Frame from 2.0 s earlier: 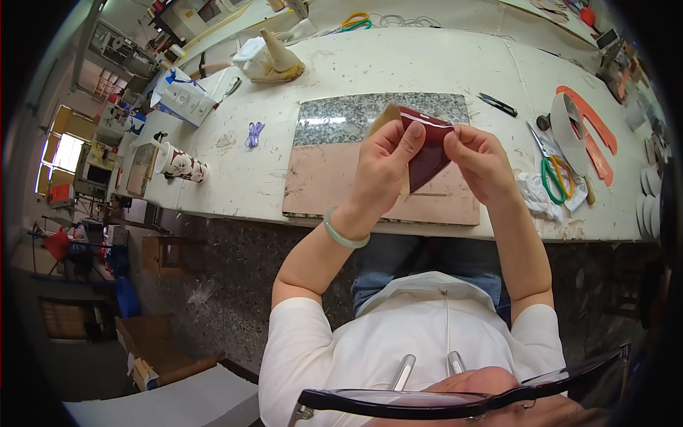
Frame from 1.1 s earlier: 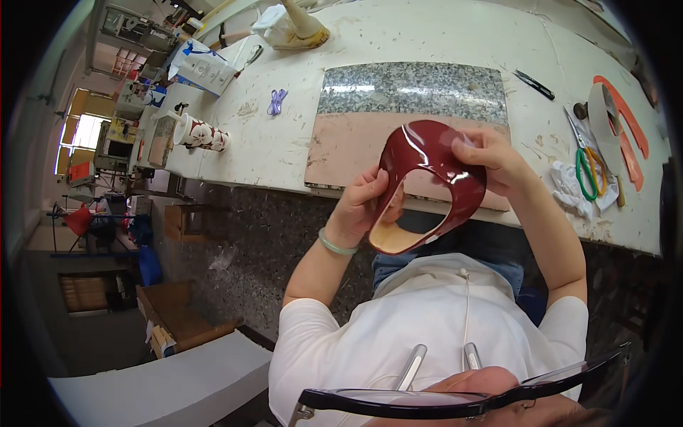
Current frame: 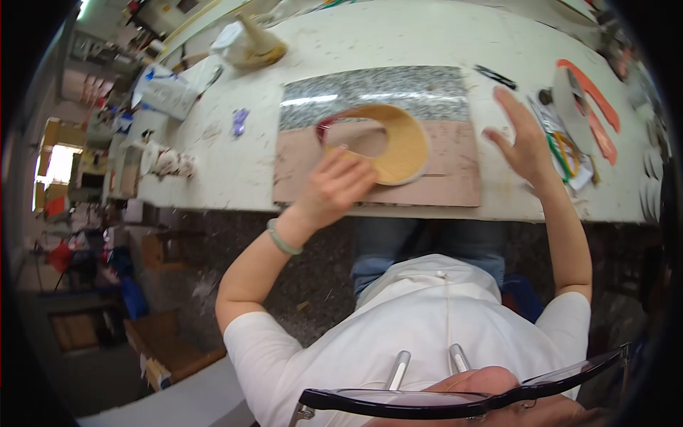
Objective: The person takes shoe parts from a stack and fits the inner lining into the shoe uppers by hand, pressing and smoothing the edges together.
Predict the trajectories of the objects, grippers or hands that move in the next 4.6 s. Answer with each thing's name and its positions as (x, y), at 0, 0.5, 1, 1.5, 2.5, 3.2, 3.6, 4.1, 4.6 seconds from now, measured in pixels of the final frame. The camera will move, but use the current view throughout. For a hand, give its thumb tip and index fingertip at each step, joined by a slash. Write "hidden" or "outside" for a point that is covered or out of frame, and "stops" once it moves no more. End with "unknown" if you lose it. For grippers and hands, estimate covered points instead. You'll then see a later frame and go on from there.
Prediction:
burgundy shoe upper with tan lining: (379, 144) (333, 99) (346, 98) (349, 62) (344, 66) stops
burgundy shoe upper with tan lining and white sticker: (572, 109) (508, 98) (441, 145) (437, 152) (406, 139) (400, 85) (426, 99) (409, 103) (391, 152)
left hand: (358, 183)/(371, 173) (425, 160)/(424, 124) (346, 89)/(328, 69) (316, 50)/(305, 57) (361, 89)/(368, 94) (390, 100)/(400, 92) (366, 90)/(405, 77) (337, 117)/(365, 93) (312, 147)/(294, 122)
right hand: (492, 131)/(498, 95) (536, 92)/(522, 83) (423, 179)/(422, 165) (397, 180)/(395, 144) (427, 124)/(402, 134) (423, 58)/(404, 70) (405, 33)/(407, 52) (405, 50)/(405, 56) (422, 160)/(418, 143)

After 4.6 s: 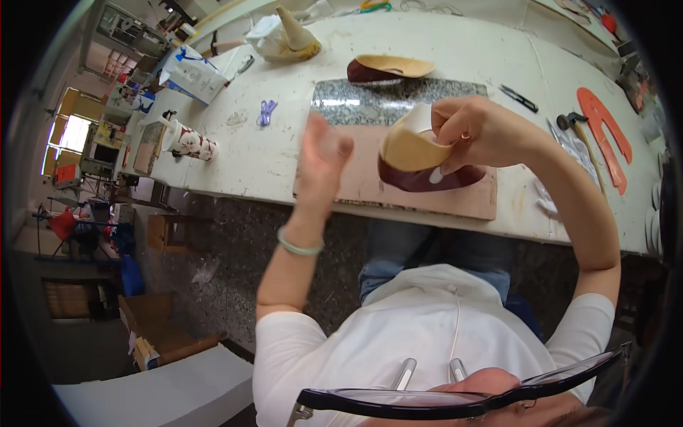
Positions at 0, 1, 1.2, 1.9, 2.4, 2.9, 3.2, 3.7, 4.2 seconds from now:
burgundy shoe upper with tan lining and white sticker: (423, 155) (435, 148) (435, 148) (439, 143) (433, 140) (429, 163) (438, 119) (422, 130) (410, 120)
left hand: (347, 142)/(329, 118) (416, 178)/(406, 169) (416, 177)/(402, 167) (418, 176)/(403, 168) (408, 177)/(399, 171) (414, 178)/(434, 151) (408, 152)/(410, 150) (420, 160)/(411, 158) (408, 160)/(400, 157)
right hand: (448, 167)/(446, 151) (441, 177)/(447, 162) (439, 176)/(448, 165) (440, 180)/(446, 171) (445, 183)/(430, 182) (469, 174)/(474, 163) (465, 169)/(457, 170) (455, 183)/(444, 168) (444, 182)/(443, 180)

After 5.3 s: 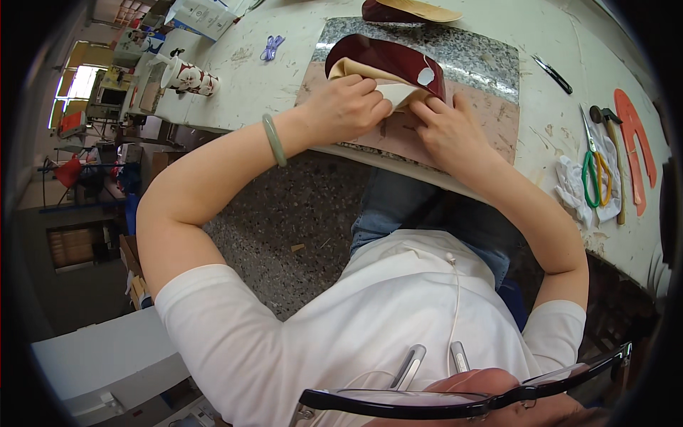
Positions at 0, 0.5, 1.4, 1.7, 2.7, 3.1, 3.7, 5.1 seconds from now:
burgundy shoe upper with tan lining and white sticker: (386, 70) (378, 78) (368, 82) (366, 87) (379, 77) (429, 80) (435, 117) (451, 136)
left hand: (368, 114)/(380, 106) (385, 106)/(374, 102) (370, 109)/(362, 103) (362, 117)/(357, 112) (313, 64)/(342, 60) (428, 81)/(416, 61) (415, 102)/(423, 72) (451, 123)/(452, 110)
right hand: (428, 139)/(427, 133) (429, 132)/(410, 111) (406, 126)/(403, 119) (403, 134)/(402, 127) (386, 113)/(374, 107) (446, 70)/(441, 43) (474, 124)/(465, 113) (469, 140)/(483, 114)

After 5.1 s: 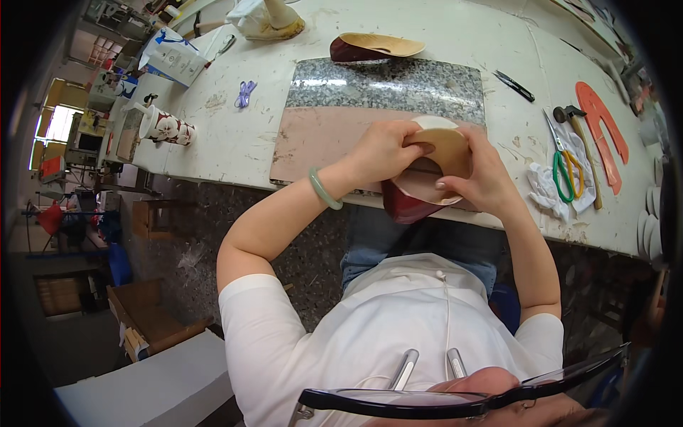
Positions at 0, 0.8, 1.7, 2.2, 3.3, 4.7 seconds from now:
left hand: (425, 155)/(425, 142) (417, 164)/(419, 156) (427, 169)/(428, 161) (430, 158)/(426, 153) (422, 157)/(407, 143) (401, 158)/(396, 143)
right hand: (444, 170)/(455, 142) (446, 183)/(443, 172) (439, 176)/(446, 172) (453, 173)/(457, 164) (453, 197)/(444, 177) (420, 148)/(423, 138)

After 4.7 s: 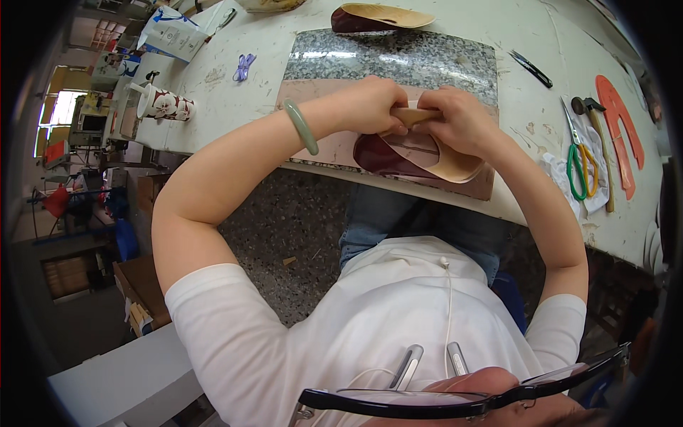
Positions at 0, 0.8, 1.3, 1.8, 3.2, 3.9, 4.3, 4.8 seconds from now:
burgundy shoe upper with tan lining and white sticker: (418, 147) (411, 146) (413, 144) (410, 147) (438, 103) (416, 120) (411, 116) (434, 72)
left hand: (403, 133)/(399, 117) (399, 132)/(385, 112) (377, 118)/(370, 107) (375, 109)/(367, 103) (384, 120)/(384, 78) (366, 118)/(368, 93) (364, 112)/(364, 94) (385, 86)/(359, 86)
right hand: (424, 124)/(427, 114) (441, 139)/(421, 116) (407, 155)/(389, 134) (406, 154)/(386, 116) (415, 139)/(406, 132) (408, 153)/(398, 129) (399, 152)/(401, 133) (382, 124)/(384, 113)

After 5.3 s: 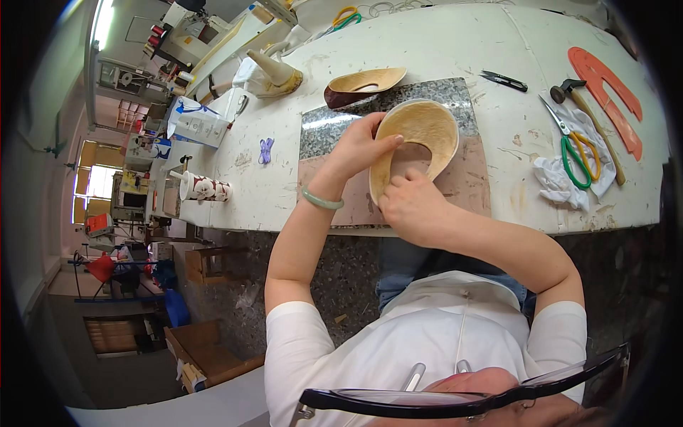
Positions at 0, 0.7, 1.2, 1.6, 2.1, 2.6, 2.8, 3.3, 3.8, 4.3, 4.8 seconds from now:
burgundy shoe upper with tan lining: (363, 86) (367, 80) (464, 119) hidden hidden hidden hidden hidden hidden hidden hidden
burgundy shoe upper with tan lining and white sticker: (414, 147) (453, 44) (490, 103) hidden hidden hidden hidden hidden hidden hidden hidden
nested stack of white shoe uppers: hidden hidden hidden hidden hidden hidden (625, 99) (601, 130) (595, 113) (594, 96) (528, 30)
left hand: (402, 131)/(399, 133) (353, 102)/(336, 80) (458, 180)/(433, 112) (408, 141)/(390, 111) (438, 127)/(422, 101) (473, 115)/(461, 87) (496, 111)/(487, 82) (602, 154)/(600, 107) (601, 122)/(586, 79) (619, 96)/(596, 73) (541, 12)/(502, 2)
right hand: (395, 214)/(392, 206) (423, 80)/(418, 79) (435, 157)/(442, 127) unknown

